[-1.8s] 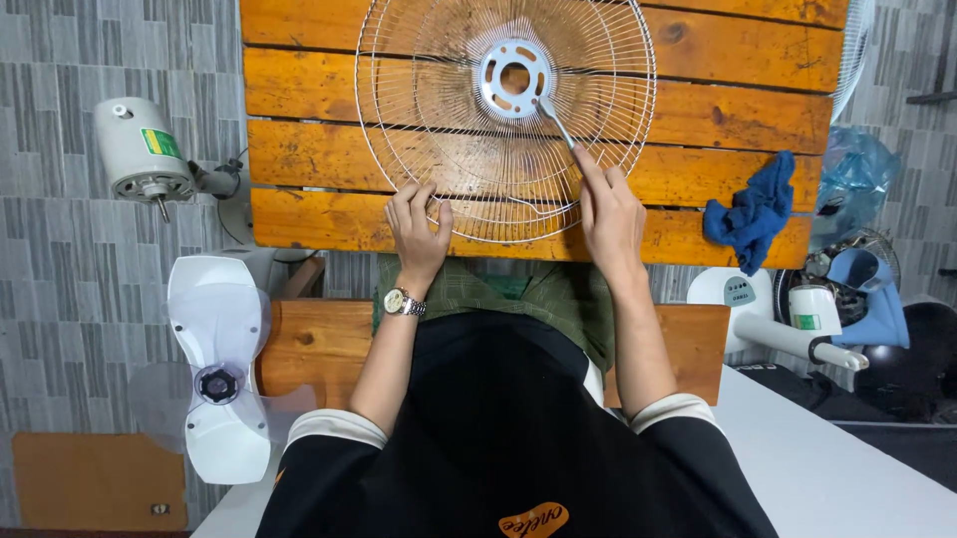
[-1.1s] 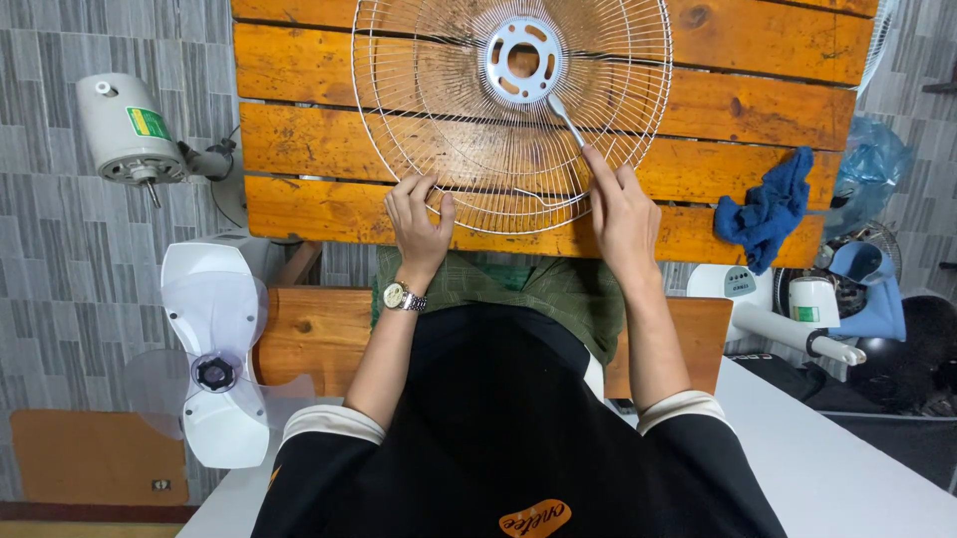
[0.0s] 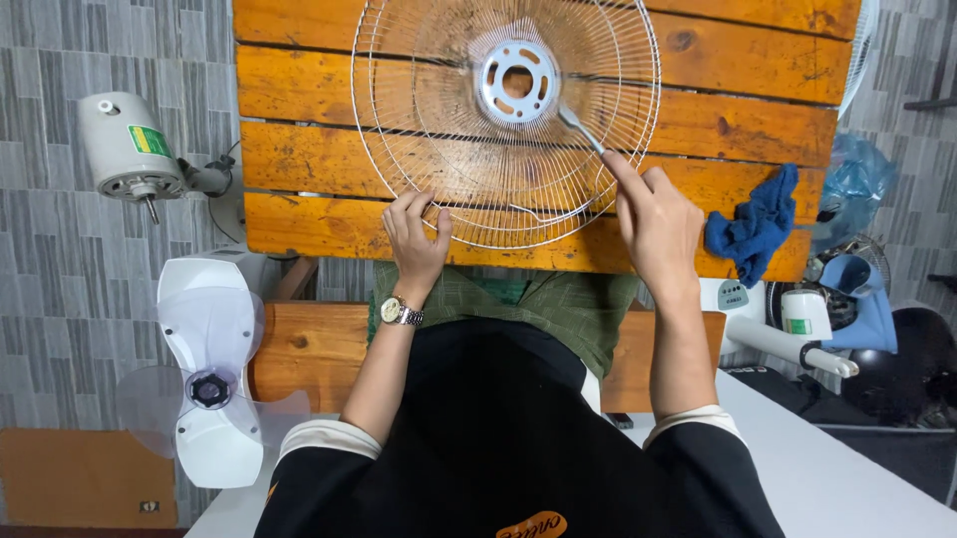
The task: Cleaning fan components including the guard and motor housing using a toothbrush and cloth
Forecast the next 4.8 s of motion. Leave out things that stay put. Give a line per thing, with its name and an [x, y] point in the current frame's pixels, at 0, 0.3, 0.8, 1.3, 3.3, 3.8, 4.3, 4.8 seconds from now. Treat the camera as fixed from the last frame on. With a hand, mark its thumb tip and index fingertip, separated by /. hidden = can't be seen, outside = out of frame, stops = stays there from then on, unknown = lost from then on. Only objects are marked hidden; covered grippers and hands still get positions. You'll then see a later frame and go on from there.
pink and white toothbrush: [598, 146] [578, 155] [567, 195] [560, 243] hidden [621, 127] [568, 166] [561, 175]
left hand: [446, 208]/[432, 193] [446, 208]/[432, 192] [444, 211]/[432, 196] [478, 292]/[488, 290] [500, 269]/[500, 277] [500, 271]/[503, 263] [532, 306]/[533, 295] [518, 271]/[513, 226]
right hand: [625, 186]/[603, 157] [599, 202]/[584, 168] [591, 229]/[581, 200] [577, 265]/[556, 258] outside [646, 187]/[642, 147] [585, 214]/[576, 182] [581, 220]/[568, 189]

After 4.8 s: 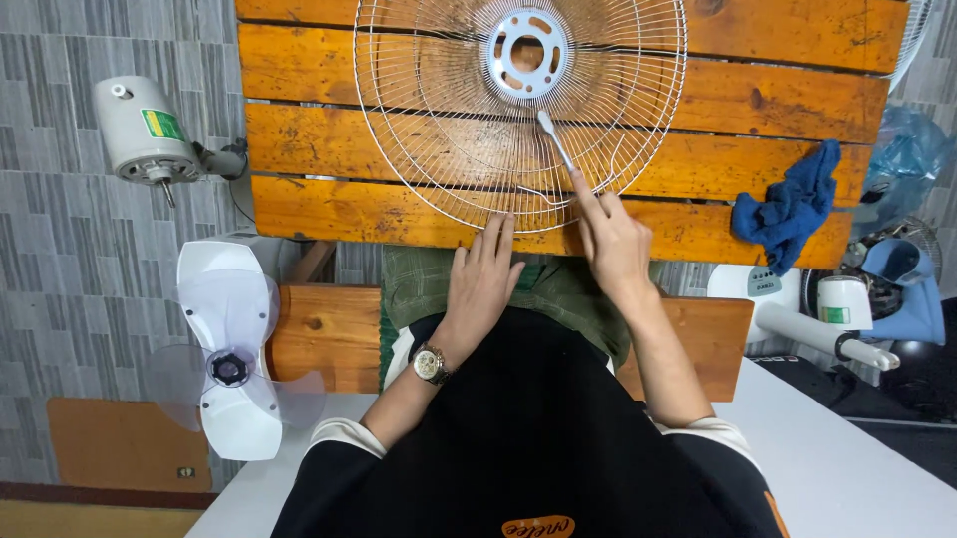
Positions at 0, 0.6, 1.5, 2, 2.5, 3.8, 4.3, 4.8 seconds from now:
pink and white toothbrush: [567, 160] [581, 155] [611, 146] [559, 161] [588, 126] [549, 150] stops
right hand: [588, 208]/[574, 175] [605, 200]/[591, 172] [635, 188]/[617, 165] [582, 202]/[566, 176] [606, 172]/[597, 144] [568, 194]/[551, 166] [574, 188]/[557, 158] [577, 189]/[559, 161]

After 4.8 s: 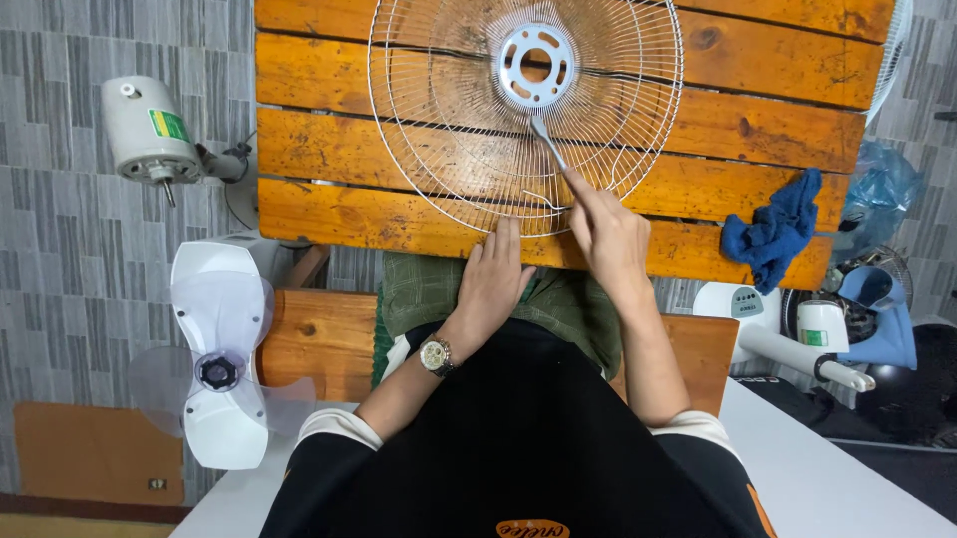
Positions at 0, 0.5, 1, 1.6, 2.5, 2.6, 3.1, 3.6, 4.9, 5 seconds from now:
pink and white toothbrush: [562, 163] [568, 175] [576, 182] [580, 163] [588, 176] [591, 180] [597, 172] [591, 179] [579, 188] [591, 177]
right hand: [582, 202]/[565, 175] [592, 208]/[572, 189] [603, 214]/[583, 196] [601, 194]/[583, 173] [612, 207]/[596, 183] [615, 211]/[597, 186] [628, 204]/[609, 179] [621, 204]/[600, 182] [607, 219]/[588, 199] [615, 211]/[598, 184]

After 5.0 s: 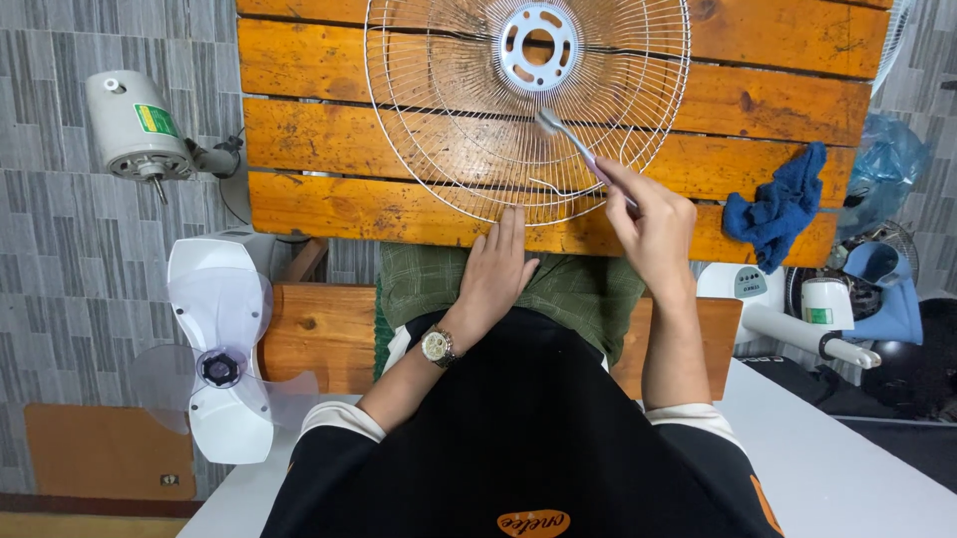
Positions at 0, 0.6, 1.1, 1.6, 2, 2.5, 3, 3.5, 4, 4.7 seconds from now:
pink and white toothbrush: [588, 157] [590, 154] [589, 165] [621, 174] [740, 199] [798, 293] [818, 300] [834, 284] [789, 208] [552, 145]
left hand: [538, 256]/[522, 206] [537, 256]/[523, 206] [537, 256]/[522, 205] [535, 264]/[522, 206] [521, 274]/[518, 246] [520, 297]/[523, 279] [517, 328]/[519, 308] [486, 313]/[485, 292] [443, 234]/[436, 213] [427, 176]/[410, 155]
right hand: [613, 191]/[595, 164] [612, 192]/[599, 166] [616, 198]/[594, 179] [641, 209]/[632, 183] [739, 239]/[751, 214] [777, 321]/[798, 310] [808, 325]/[819, 313] [815, 317]/[831, 307] [767, 254]/[793, 233] [572, 194]/[565, 165]

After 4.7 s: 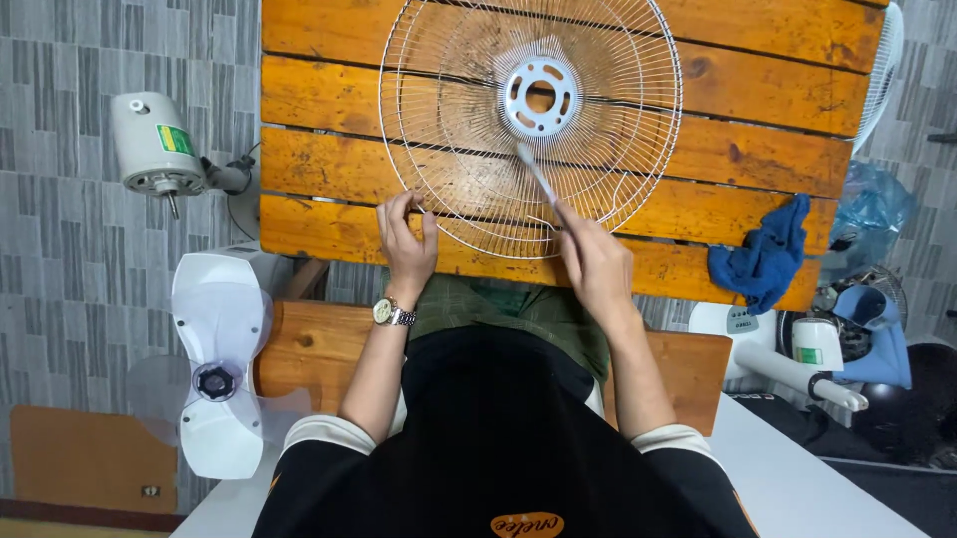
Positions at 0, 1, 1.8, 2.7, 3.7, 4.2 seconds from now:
pink and white toothbrush: [547, 190] [577, 178] [566, 184] [551, 180] [564, 169] [546, 185]
right hand: [565, 236]/[558, 209] [592, 219]/[589, 195] [578, 214]/[575, 196] [563, 219]/[560, 197] [576, 208]/[574, 183] [555, 213]/[553, 191]

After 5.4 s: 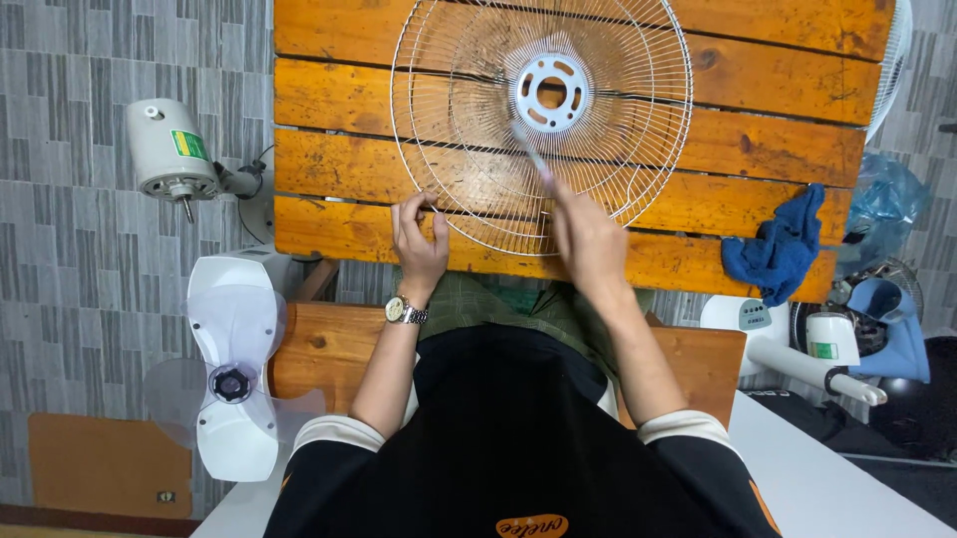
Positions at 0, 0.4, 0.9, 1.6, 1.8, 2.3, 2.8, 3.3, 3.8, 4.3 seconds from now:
pink and white toothbrush: [543, 169] [539, 174] [533, 170] [514, 184] [526, 170] [546, 187] [557, 198] [508, 143] [514, 143] [615, 201]
right hand: [555, 205]/[549, 184] [554, 210]/[551, 196] [549, 207]/[541, 186] [536, 224]/[525, 198] [550, 212]/[539, 182] [571, 222]/[556, 196] [582, 236]/[568, 209] [534, 180]/[519, 155] [534, 182]/[519, 152] [645, 235]/[629, 209]

